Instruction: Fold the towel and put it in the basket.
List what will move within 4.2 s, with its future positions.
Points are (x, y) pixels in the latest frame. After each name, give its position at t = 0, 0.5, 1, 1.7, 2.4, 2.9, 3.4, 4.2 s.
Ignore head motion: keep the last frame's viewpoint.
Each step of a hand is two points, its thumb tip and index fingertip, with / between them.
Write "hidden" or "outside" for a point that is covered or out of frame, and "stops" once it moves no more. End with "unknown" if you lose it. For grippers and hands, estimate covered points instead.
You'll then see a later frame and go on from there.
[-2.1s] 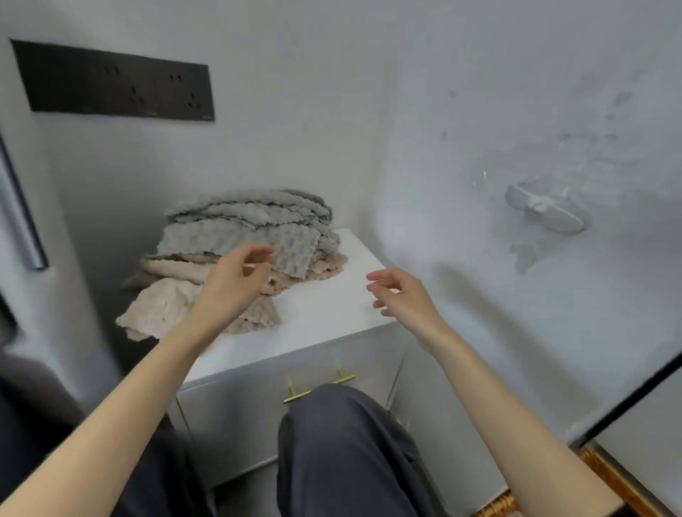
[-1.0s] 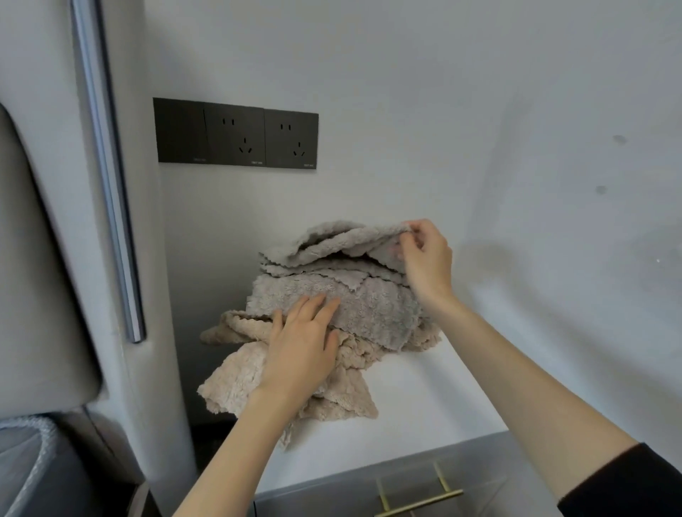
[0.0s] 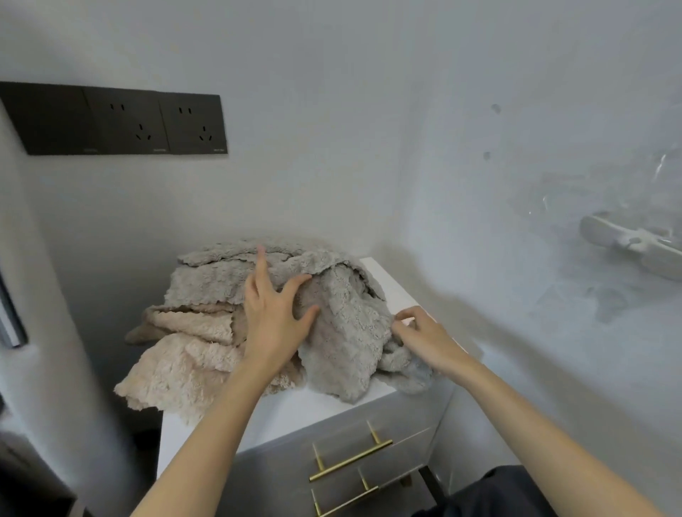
grey textured towel: (341, 325) (319, 318) (221, 305) (216, 312) (330, 331) (364, 388) (346, 356) (344, 324)
grey textured towel: (403, 365) (407, 342) (330, 233) (260, 222) stops
left hand: (316, 303)/(307, 276) (233, 275)/(243, 264) (140, 298)/(144, 280) (182, 285)/(179, 268) (281, 320)/(259, 351) (309, 350)/(292, 357) (263, 293)/(262, 314) (254, 283)/(247, 289)
right hand: (390, 325)/(392, 327) (410, 305)/(411, 314) (333, 194)/(338, 191) (240, 280)/(279, 292) (376, 274)/(377, 265) (396, 332)/(414, 351) (413, 321)/(407, 316) (438, 287)/(437, 284)

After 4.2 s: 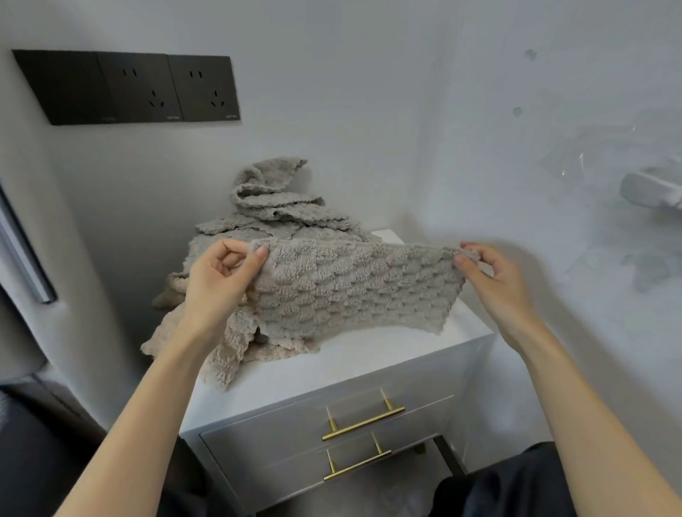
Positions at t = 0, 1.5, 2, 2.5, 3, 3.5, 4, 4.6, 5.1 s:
grey textured towel: (352, 288) (375, 326) (371, 329) (376, 329) (397, 315) (405, 297) (408, 302) (409, 300) (414, 295)
left hand: (264, 248)/(257, 254) (297, 294)/(290, 302) (291, 299)/(283, 303) (317, 313)/(280, 291) (382, 335)/(378, 304) (386, 316)/(385, 294) (381, 328)/(383, 305) (372, 341)/(378, 324) (389, 315)/(364, 334)
right hand: (456, 255)/(454, 252) (450, 298)/(463, 309) (448, 322)/(461, 334) (447, 310)/(462, 309) (457, 279)/(455, 258) (438, 244)/(436, 219) (406, 312)/(404, 307) (443, 340)/(427, 334) (453, 316)/(446, 309)

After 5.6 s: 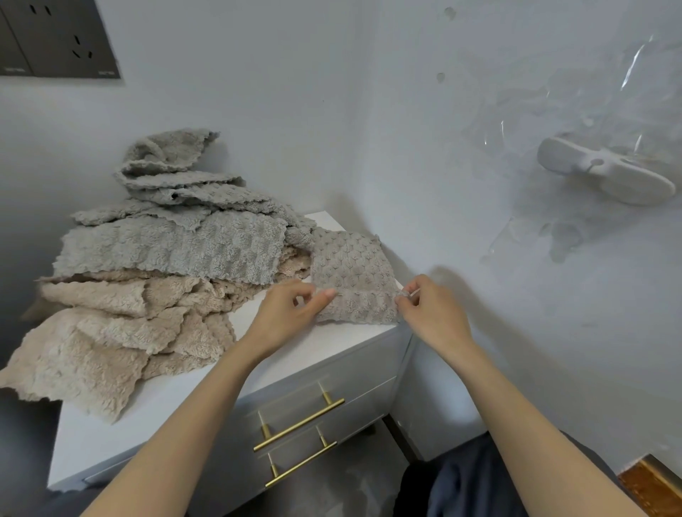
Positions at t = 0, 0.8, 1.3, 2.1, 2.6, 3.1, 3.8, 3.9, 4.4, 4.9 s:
left hand: (334, 290)/(306, 320) (335, 291)/(305, 320) (320, 299)/(288, 325) (313, 321)/(328, 306) (315, 299)/(309, 314) (315, 294)/(306, 300) (312, 306)/(331, 292) (312, 318)/(329, 290) (319, 296)/(302, 316) (319, 288)/(308, 299)
right hand: (401, 295)/(405, 293) (401, 292)/(404, 293) (394, 314)/(377, 292) (398, 326)/(366, 306) (393, 300)/(388, 301) (384, 305)/(361, 281) (402, 315)/(364, 284) (395, 310)/(367, 285) (390, 296)/(385, 295) (393, 293)/(385, 278)

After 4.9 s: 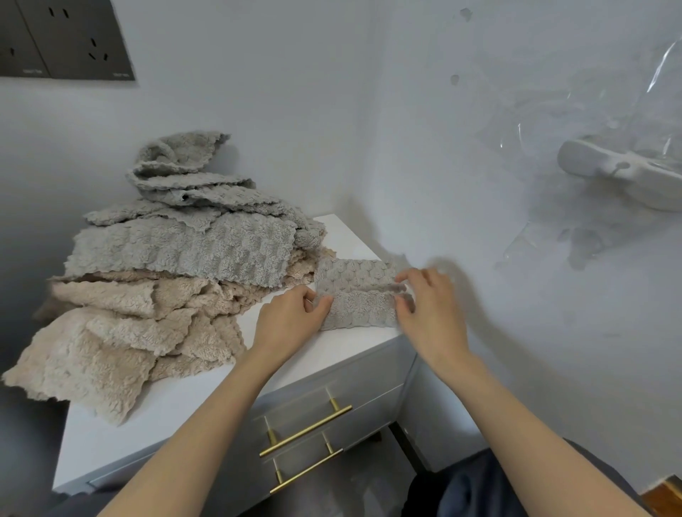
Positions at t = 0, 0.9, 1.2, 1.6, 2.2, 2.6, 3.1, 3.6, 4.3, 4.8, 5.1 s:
grey textured towel: (359, 294) (359, 294) (360, 292) (358, 294) (358, 309) (355, 307) (351, 308) (351, 302) (349, 308) (459, 376) outside
left hand: (328, 292)/(316, 302) (330, 296)/(333, 290) (326, 318)/(336, 288) (326, 303)/(322, 314) (322, 305)/(299, 319) (320, 304)/(330, 303) (327, 324)/(328, 294) (326, 288)/(309, 308) (329, 299)/(315, 308) (429, 342)/(407, 335) (596, 509)/(576, 468)
right hand: (403, 298)/(395, 283) (398, 317)/(378, 285) (404, 318)/(384, 290) (393, 304)/(385, 292) (383, 297)/(399, 291) (378, 326)/(345, 304) (389, 318)/(371, 291) (377, 299)/(376, 307) (373, 305)/(383, 305) (445, 371)/(457, 339) outside/(574, 493)

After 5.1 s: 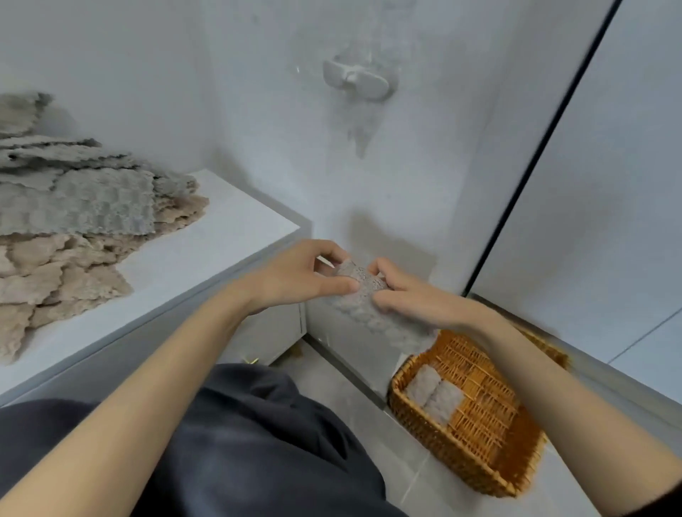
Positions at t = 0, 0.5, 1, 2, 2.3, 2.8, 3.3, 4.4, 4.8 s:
grey textured towel: (373, 306) (495, 396) (480, 428) (461, 422) (459, 418) (459, 418) hidden hidden hidden
grey textured towel: (27, 130) (27, 130) (27, 130) (27, 130) (27, 130) (27, 130) (27, 130) (32, 127) (171, 169)
left hand: (362, 283)/(357, 270) (433, 343)/(436, 343) (407, 370)/(414, 366) (400, 359)/(407, 356) (398, 348)/(405, 344) (308, 281)/(318, 271) (46, 228)/(55, 209) (4, 202)/outside (43, 179)/(11, 146)
right hand: (371, 303)/(365, 289) (490, 390)/(502, 391) (474, 423)/(489, 431) (467, 427)/(468, 416) (453, 392)/(446, 388) (363, 302)/(351, 296) (190, 208)/(174, 203) (34, 73)/(44, 91) (156, 68)/(149, 85)

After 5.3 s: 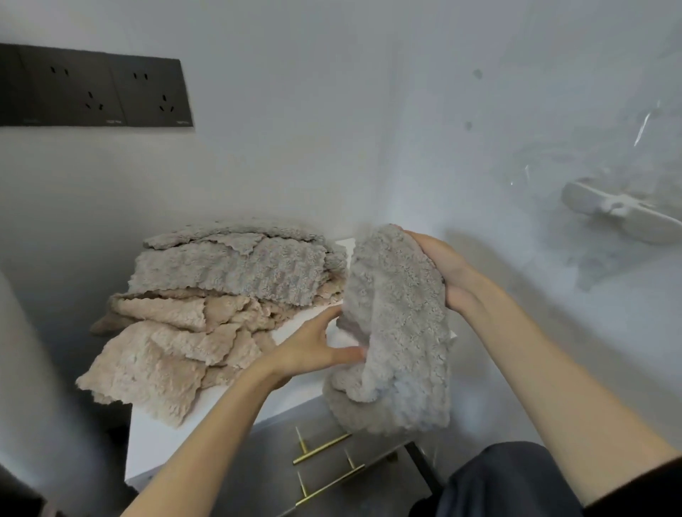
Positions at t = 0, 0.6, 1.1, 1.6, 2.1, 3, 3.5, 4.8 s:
grey textured towel: (394, 330) (326, 324) (312, 307) (319, 295) (316, 315) (319, 331) (342, 330) (338, 335)
left hand: (372, 347)/(368, 308) (267, 241)/(268, 247) (252, 220)/(259, 217) (249, 238)/(258, 228) (261, 315)/(270, 294) (258, 304)/(228, 301) (279, 298)/(264, 297) (318, 325)/(311, 294)
right hand: (388, 230)/(375, 246) (430, 218)/(440, 248) (422, 221)/(419, 231) (419, 232)/(413, 245) (398, 292)/(401, 291) (379, 301)/(400, 312) (410, 314)/(425, 298) (345, 310)/(342, 289)

